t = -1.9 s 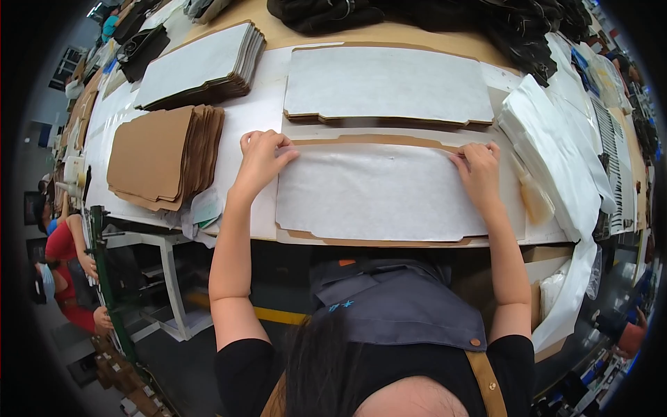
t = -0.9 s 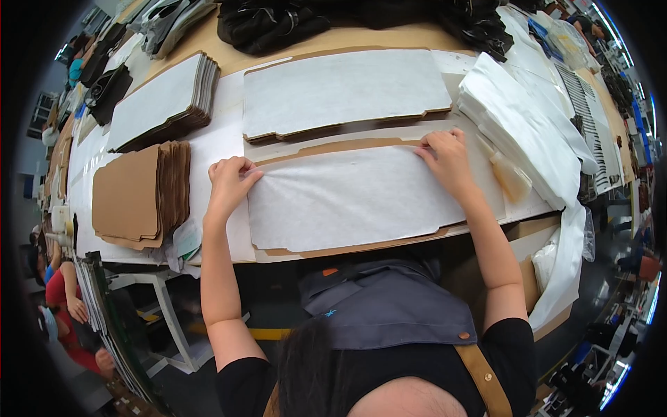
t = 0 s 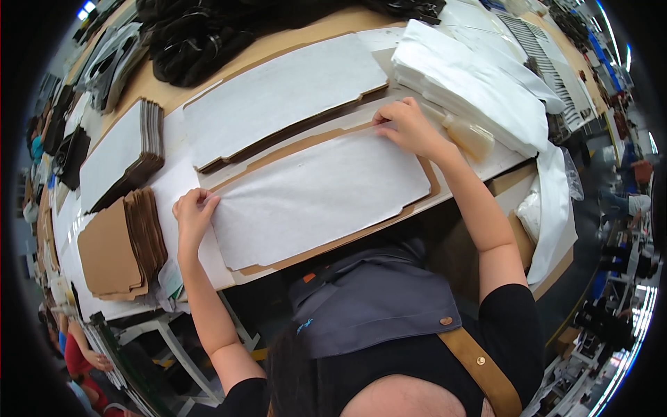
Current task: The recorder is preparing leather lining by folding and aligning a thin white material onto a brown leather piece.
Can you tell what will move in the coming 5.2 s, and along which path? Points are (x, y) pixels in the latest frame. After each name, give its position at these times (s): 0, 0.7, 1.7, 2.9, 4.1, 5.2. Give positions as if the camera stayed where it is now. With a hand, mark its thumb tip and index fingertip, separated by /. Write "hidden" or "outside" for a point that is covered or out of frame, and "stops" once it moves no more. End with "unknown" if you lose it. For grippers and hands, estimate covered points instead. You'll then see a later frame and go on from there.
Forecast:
thin white lining sheet: (318, 196) (318, 196) (320, 197) (332, 222) (324, 229) (531, 213)
left hand: (216, 199)/(209, 199) (216, 198)/(208, 199) (213, 199)/(204, 189) (307, 149)/(302, 130) (210, 222)/(198, 212) (214, 199)/(204, 191)
right hand: (380, 130)/(382, 124) (385, 129)/(389, 125) (394, 130)/(395, 127) (431, 238)/(431, 234) (264, 235)/(250, 225) (594, 216)/(595, 209)

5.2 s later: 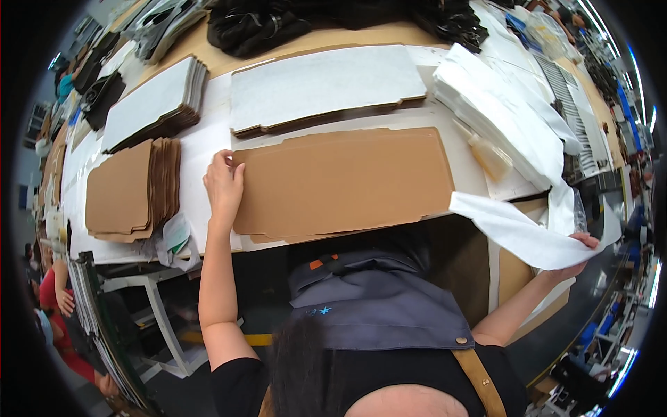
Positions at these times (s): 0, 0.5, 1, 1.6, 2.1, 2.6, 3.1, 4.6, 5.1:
thin white lining sheet: (537, 242) (569, 236) (584, 256) (572, 224) (472, 202) (411, 231) (307, 183) (378, 175) (362, 172)
long brown leather piece: (342, 182) (370, 203) (369, 192) (363, 175) (314, 180) stops
left hand: (241, 165)/(233, 155) (385, 232)/(397, 199) (383, 188)/(380, 153) (359, 132)/(354, 122) (463, 212)/(456, 180) (479, 248)/(460, 200) (218, 144)/(203, 94) (224, 174)/(232, 169) (233, 178)/(239, 183)
right hand: (596, 251)/(598, 244) (617, 235)/(619, 215) (624, 277)/(627, 262) (610, 240)/(610, 223) (495, 205)/(489, 188) (414, 252)/(407, 216) (404, 232)/(398, 222) (475, 171)/(463, 162) (450, 148)/(440, 147)

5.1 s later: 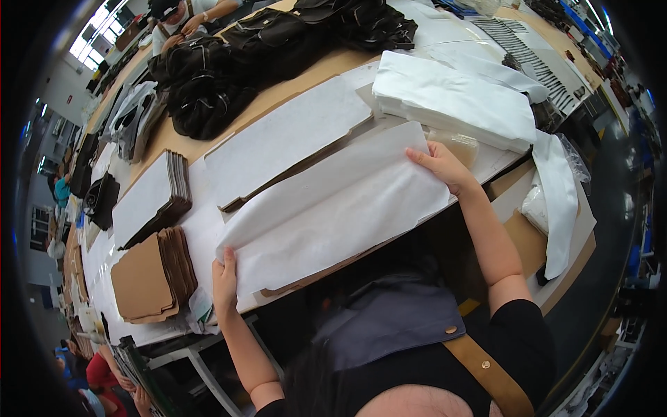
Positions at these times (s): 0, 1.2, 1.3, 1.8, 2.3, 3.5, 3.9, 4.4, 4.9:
thin white lining sheet: (336, 208) (316, 260) (316, 264) (320, 296) (309, 272) (348, 279) (339, 256) (321, 217) (310, 211)
left hand: (232, 246)/(240, 248) (239, 320)/(243, 309) (239, 326)/(247, 315) (228, 364)/(232, 348) (215, 320)/(214, 310) (250, 350)/(288, 314) (267, 303)/(269, 296) (238, 254)/(246, 251) (233, 275)/(223, 257)
right hand: (406, 156)/(400, 157) (405, 171)/(395, 156) (402, 172)/(393, 157) (400, 200)/(394, 182) (390, 194)/(387, 193) (422, 203)/(417, 206) (423, 181)/(419, 186) (410, 152)/(404, 155) (427, 148)/(418, 144)

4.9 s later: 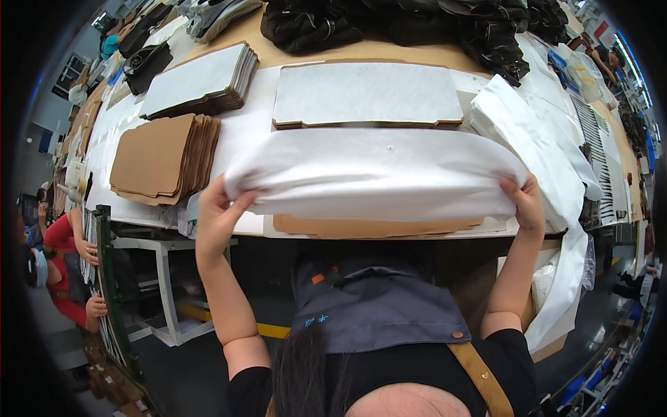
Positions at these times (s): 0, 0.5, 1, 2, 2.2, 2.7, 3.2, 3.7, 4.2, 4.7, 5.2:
thin white lining sheet: (375, 174) (373, 180) (376, 170) (389, 172) (387, 171) (368, 155) (346, 157) (374, 169) (374, 163) (365, 156) (511, 51)
left hand: (260, 196)/(258, 173) (227, 166)/(230, 154) (224, 141)/(228, 128) (265, 149)/(267, 152) (255, 140)/(257, 142) (227, 131)/(231, 131) (205, 132)/(207, 124) (250, 145)/(257, 152) (251, 146)/(256, 152) (230, 135)/(238, 136) (323, 51)/(329, 38)
right hand: (499, 179)/(492, 171) (517, 181)/(508, 168) (528, 195)/(514, 181) (514, 184)/(501, 177) (512, 182)/(499, 176) (497, 175)/(492, 165) (482, 173)/(485, 168) (485, 164)/(479, 161) (497, 156)/(490, 153) (501, 153)/(500, 156) unknown

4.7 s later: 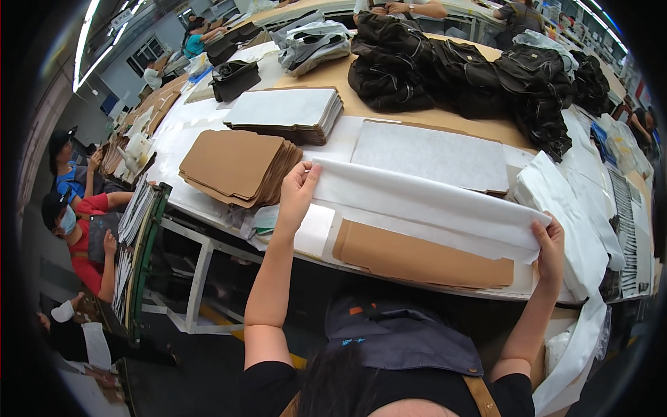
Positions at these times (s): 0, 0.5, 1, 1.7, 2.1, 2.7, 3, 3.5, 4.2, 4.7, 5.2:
thin white lining sheet: (425, 208) (535, 137) (503, 117) (421, 193) (426, 182) (406, 194) (415, 202) (414, 195) (486, 240) (501, 224) (463, 214)
left hand: (316, 165)/(321, 168) (423, 126)/(422, 113) (489, 114)/(479, 93) (326, 157)/(341, 118) (350, 141)/(354, 141) (280, 123)/(295, 120) (297, 147)/(311, 145) (296, 136)/(310, 145) (490, 209)/(492, 139) (446, 213)/(444, 202) (410, 207)/(402, 194)
right hand: (533, 219)/(532, 223) (579, 72)/(552, 77) (610, 85)/(546, 51) (490, 179)/(478, 174) (481, 200)/(468, 190) (500, 239)/(491, 226) (512, 217)/(505, 208) (507, 211)/(504, 204) (520, 206)/(496, 168) (566, 195)/(548, 175) (519, 224)/(516, 217)

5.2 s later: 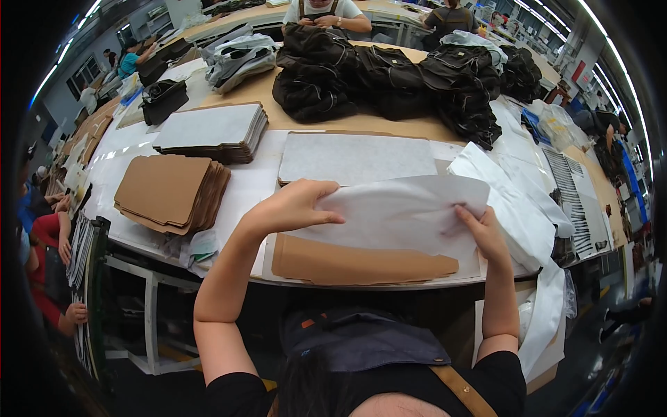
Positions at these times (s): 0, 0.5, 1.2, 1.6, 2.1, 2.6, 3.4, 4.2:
thin white lining sheet: (396, 214) (398, 194) (387, 204) (382, 216) (386, 201) (373, 199) (374, 232) (365, 263)
left hand: (341, 214)/(332, 203) (275, 185)/(283, 170) (253, 202)/(262, 194) (246, 186)/(244, 194) (246, 176)/(246, 173) (231, 186)/(228, 175) (263, 223)/(266, 219) (281, 258)/(278, 261)
right hand: (455, 214)/(451, 208) (523, 175)/(516, 170) (521, 212)/(515, 201) (513, 224)/(506, 224) (491, 235)/(485, 215) (483, 210)/(484, 199) (464, 224)/(458, 226) (456, 251)/(454, 254)

